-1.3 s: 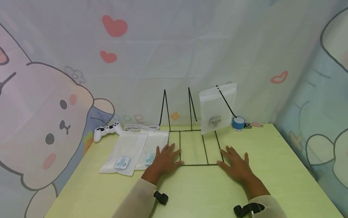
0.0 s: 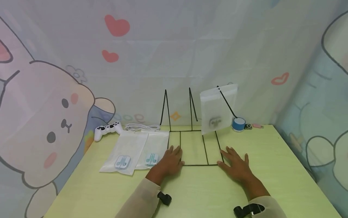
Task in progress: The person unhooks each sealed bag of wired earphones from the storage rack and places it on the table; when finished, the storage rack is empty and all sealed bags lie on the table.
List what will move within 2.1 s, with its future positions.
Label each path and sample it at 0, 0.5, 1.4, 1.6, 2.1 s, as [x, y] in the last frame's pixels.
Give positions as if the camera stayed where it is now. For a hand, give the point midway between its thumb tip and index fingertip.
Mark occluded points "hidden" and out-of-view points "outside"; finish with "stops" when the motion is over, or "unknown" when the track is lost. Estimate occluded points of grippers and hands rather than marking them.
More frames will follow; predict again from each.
right hand: [215, 152] [221, 143] [227, 120] [228, 117] [227, 114]

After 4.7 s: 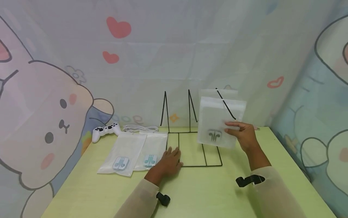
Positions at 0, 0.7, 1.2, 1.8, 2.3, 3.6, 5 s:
sealed bag with black earphones: hidden [223, 128] [225, 131] [228, 134] [230, 137] [233, 140] [246, 144]

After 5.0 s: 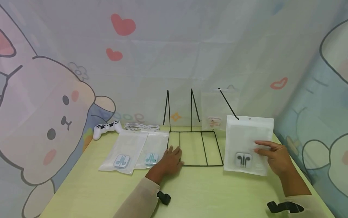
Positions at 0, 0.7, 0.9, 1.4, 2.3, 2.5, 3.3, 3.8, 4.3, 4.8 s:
sealed bag with black earphones: [248, 145] [258, 144] [259, 143] [257, 146] [250, 156] [248, 155] [242, 154] [241, 154] [238, 154] [238, 154]
right hand: [247, 144] [256, 142] [256, 141] [254, 143] [248, 149] [245, 149] [240, 147] [243, 146] [244, 145] [239, 137]

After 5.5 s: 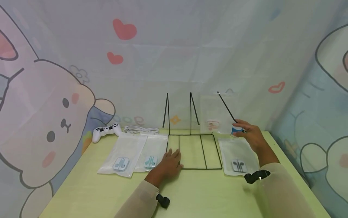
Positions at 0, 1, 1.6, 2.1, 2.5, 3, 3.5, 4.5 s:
sealed bag with pink earphones: [219, 114] [218, 114] [218, 113] [218, 116] [219, 118] [221, 121] [223, 126] [228, 135]
right hand: [228, 127] [220, 121] [217, 121] [217, 121] [217, 121] [220, 124] [221, 127] [225, 137]

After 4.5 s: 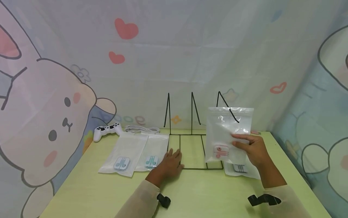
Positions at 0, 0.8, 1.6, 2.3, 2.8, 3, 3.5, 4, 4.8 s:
sealed bag with pink earphones: [228, 135] [233, 141] [234, 142] [235, 142] [234, 144] [233, 144] [234, 145] [241, 145] [258, 151]
right hand: [226, 137] [231, 144] [233, 147] [234, 148] [232, 149] [232, 148] [231, 145] [238, 144] [253, 149]

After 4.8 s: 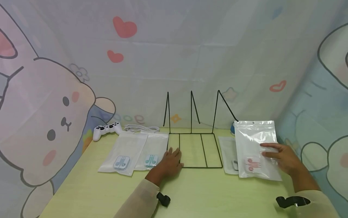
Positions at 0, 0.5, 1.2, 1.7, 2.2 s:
sealed bag with pink earphones: [257, 150] [270, 153] [275, 156] [273, 158] [270, 159]
right hand: [252, 147] [265, 150] [268, 152] stops

